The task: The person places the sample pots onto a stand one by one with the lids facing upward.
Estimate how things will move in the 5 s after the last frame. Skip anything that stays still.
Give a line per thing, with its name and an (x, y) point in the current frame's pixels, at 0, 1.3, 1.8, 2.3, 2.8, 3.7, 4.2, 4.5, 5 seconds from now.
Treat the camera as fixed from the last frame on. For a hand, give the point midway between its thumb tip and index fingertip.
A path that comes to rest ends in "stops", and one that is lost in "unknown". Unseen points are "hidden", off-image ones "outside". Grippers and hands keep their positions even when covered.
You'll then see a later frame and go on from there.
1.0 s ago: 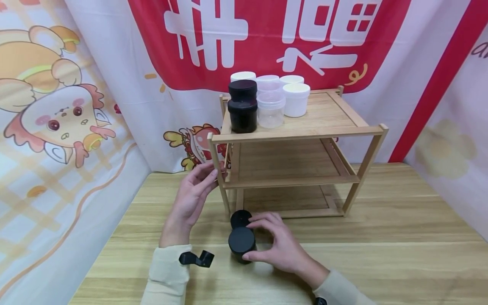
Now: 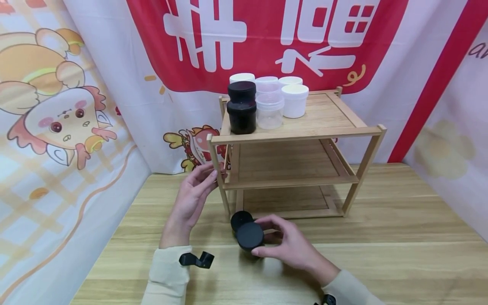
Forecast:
large black lidded pot: (251, 239) (283, 211) (292, 206) (300, 200) (308, 186) (323, 112) (305, 111) (302, 110) (300, 110)
right hand: (250, 236) (282, 205) (292, 198) (300, 192) (309, 175) (326, 96) (306, 95) stops

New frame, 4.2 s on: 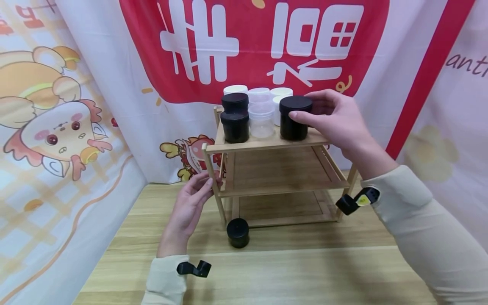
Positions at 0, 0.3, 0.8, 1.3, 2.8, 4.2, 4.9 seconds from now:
right hand: (295, 104) (292, 104) (293, 104) (311, 112) (285, 168) (252, 211) (236, 225)

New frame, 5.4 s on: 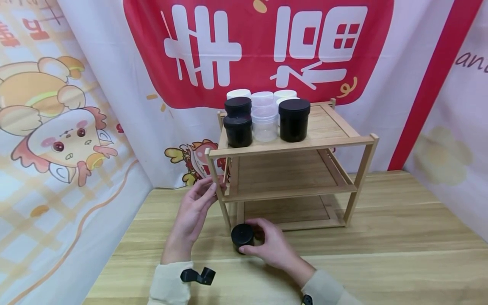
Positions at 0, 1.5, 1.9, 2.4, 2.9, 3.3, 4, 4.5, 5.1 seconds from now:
small black lidded pot: (242, 238) (253, 227) (258, 220) (269, 215) (275, 207) (284, 193) (298, 174) (313, 155) (331, 130)
right hand: (239, 235) (249, 225) (255, 218) (266, 212) (272, 202) (283, 187) (297, 167) (313, 147) (330, 122)

